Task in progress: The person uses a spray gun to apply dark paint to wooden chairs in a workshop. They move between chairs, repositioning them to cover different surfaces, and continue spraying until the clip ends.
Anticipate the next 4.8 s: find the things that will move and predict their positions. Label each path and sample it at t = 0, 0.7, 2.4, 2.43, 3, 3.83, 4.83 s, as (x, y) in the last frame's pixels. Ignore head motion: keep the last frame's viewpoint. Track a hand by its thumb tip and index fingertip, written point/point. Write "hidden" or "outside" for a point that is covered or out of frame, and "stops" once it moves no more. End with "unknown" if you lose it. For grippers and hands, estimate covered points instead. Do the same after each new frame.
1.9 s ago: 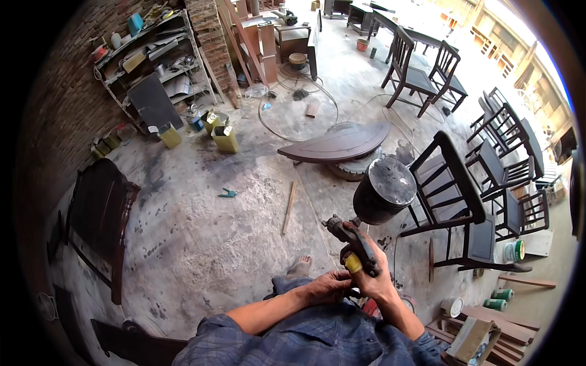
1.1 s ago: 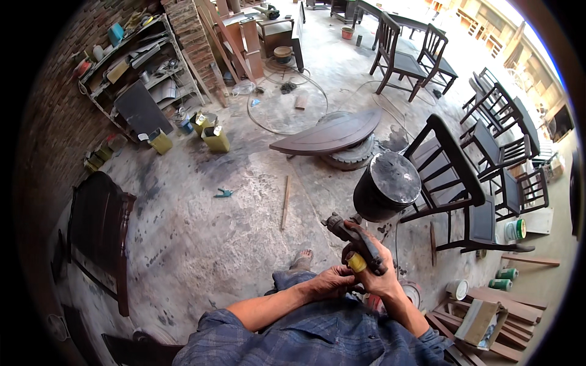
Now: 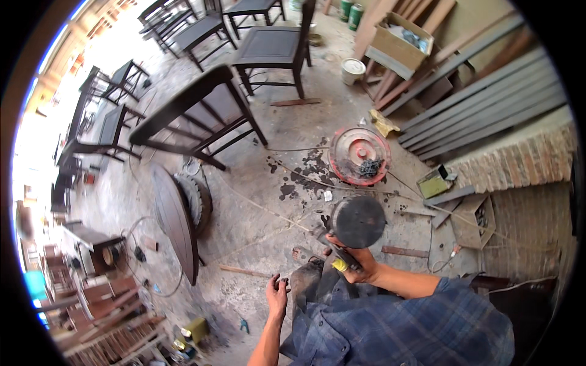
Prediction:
spray gun with black paint cup: (350, 236) (422, 215) (226, 94) (223, 84) (201, 10) outside outside
crumpled grey rag: (369, 168) (369, 168) (284, 202) (288, 194) (282, 174) (196, 179) (276, 71)
long pale air hose: (270, 211) (328, 184) (228, 193) (226, 186) (224, 158) (193, 117) (224, 49)
left hand: (282, 281)/(279, 274) (361, 191)/(366, 185) (281, 193)/(287, 190) (283, 188)/(289, 185) (270, 169)/(276, 165) (187, 191)/(188, 182) (261, 68)/(259, 70)
right hand: (338, 265)/(330, 246) (397, 229)/(405, 210) (236, 138)/(217, 115) (232, 129)/(214, 105) (207, 34)/(197, 28) (225, 1)/(207, 5) (292, 2)/outside

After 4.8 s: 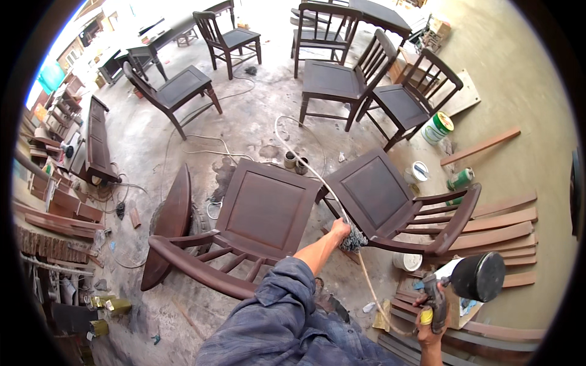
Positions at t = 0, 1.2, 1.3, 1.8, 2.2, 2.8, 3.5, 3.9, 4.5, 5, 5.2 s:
spray gun with black paint cup: (455, 288) (419, 242) (420, 245) (396, 223) (360, 188) (260, 198) (232, 224) stops
crumpled grey rag: (353, 240) (353, 235) (349, 241) (341, 240) (201, 291) (198, 310) (204, 343) (206, 352) (209, 359) (210, 363) (210, 365)
long pale air hose: (331, 192) (338, 182) (338, 197) (342, 203) (328, 178) (294, 165) (276, 172) (279, 175) (275, 237) stops
dark brown wooden chair: (249, 233) (249, 233) (249, 233) (249, 233) (249, 233) (244, 248) (236, 256) (238, 260) stops
left hand: (344, 224)/(343, 217) (350, 223)/(345, 220) (349, 228)/(342, 221) (339, 225)/(333, 224) (208, 271)/(189, 277) (205, 293)/(194, 301) (206, 328)/(199, 337) (207, 340)/(198, 348) (209, 347)/(199, 355) (209, 351)/(198, 360) (209, 353)/(199, 362)
right hand: (424, 308)/(436, 283) (400, 264)/(400, 246) (396, 260)/(398, 241) (378, 239)/(376, 222) (354, 220)/(345, 201) (271, 221)/(263, 214) (245, 239)/(235, 232) (241, 242)/(232, 234) stops

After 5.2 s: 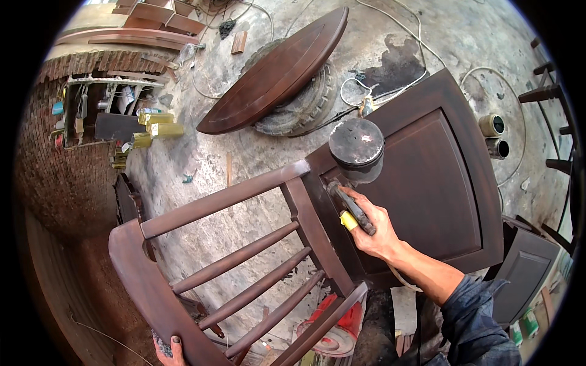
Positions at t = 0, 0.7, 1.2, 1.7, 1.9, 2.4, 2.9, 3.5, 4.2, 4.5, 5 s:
spray gun with black paint cup: (353, 174) (349, 173) (350, 178) (348, 174) (348, 176) (348, 176) (346, 176) (343, 175) (347, 175) (347, 182) (341, 171)

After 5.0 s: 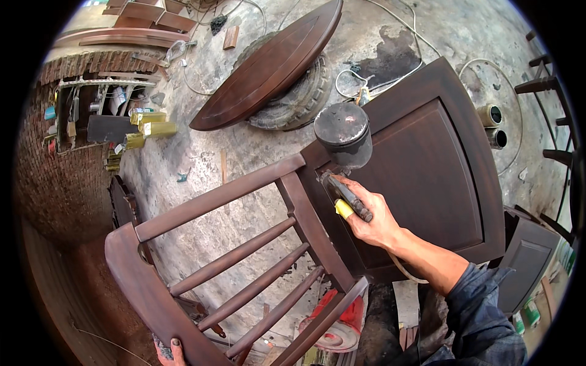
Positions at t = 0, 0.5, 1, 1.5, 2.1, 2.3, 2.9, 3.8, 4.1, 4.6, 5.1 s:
spray gun with black paint cup: (342, 162) (343, 167) (341, 173) (341, 174) (341, 176) (334, 179) (330, 185) (409, 285) (399, 296) (397, 299) (394, 292)
crumpled grey rag: (165, 350) (164, 349) (164, 349) (164, 349) (164, 348) (165, 348) (164, 348) (148, 317) (140, 310) (134, 308) (133, 307)
long pale air hose: (404, 272) (406, 274) (405, 275) (404, 275) (402, 276) (399, 278) (396, 279) (428, 298) (438, 303) (438, 298) (434, 298)
dark brown wooden chair: (312, 227) (313, 227) (313, 227) (313, 226) (313, 226) (312, 227) (311, 227) (311, 232) (307, 227) (300, 221) (297, 219)
left hand: (173, 338)/(159, 326) (170, 339)/(161, 328) (170, 339)/(160, 327) (170, 339)/(162, 327) (170, 337)/(163, 326) (170, 337)/(162, 326) (170, 337)/(162, 326) (156, 309)/(157, 299) (147, 303)/(149, 294) (141, 301)/(145, 293) (140, 300)/(143, 292)
right hand: (342, 208)/(337, 184) (344, 214)/(338, 187) (346, 223)/(334, 196) (344, 224)/(334, 197) (343, 224)/(333, 197) (341, 228)/(329, 202) (336, 231)/(324, 205) (396, 316)/(394, 301) (397, 325)/(391, 310) (402, 326)/(393, 313) (397, 320)/(389, 309)

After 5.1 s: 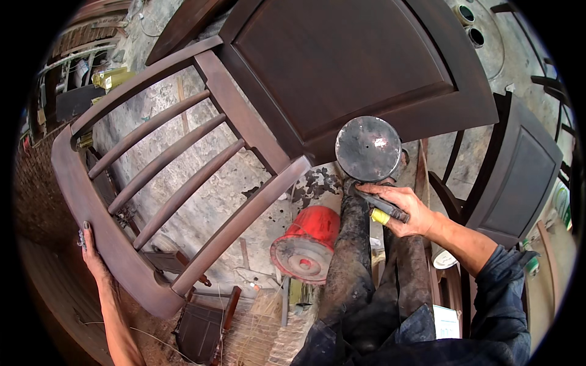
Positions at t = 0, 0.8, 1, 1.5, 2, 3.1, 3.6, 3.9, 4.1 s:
spray gun with black paint cup: (369, 172) (365, 174) (369, 181) (366, 176) (367, 175) (365, 177) (365, 174) (366, 180) (370, 184)
right hand: (381, 217)/(366, 195) (380, 218)/(363, 191) (386, 224)/(366, 197) (382, 221)/(365, 193) (384, 222)/(365, 194) (386, 222)/(366, 192) (386, 220)/(364, 189) (387, 224)/(367, 195) (389, 228)/(371, 199)

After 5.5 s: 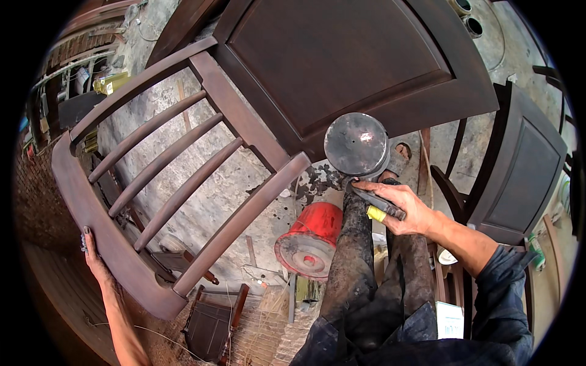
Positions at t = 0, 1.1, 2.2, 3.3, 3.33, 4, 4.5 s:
spray gun with black paint cup: (360, 169) (355, 173) (362, 181) (383, 160) (385, 160) (379, 171) (372, 174)
long pale air hose: (429, 174) (431, 173) (433, 176) (416, 167) (415, 168) (413, 177) (412, 172)
right hand: (384, 217)/(359, 183) (382, 220)/(358, 190) (387, 224)/(364, 197) (383, 208)/(372, 181) (383, 209)/(372, 182) (383, 217)/(368, 189) (383, 219)/(362, 191)

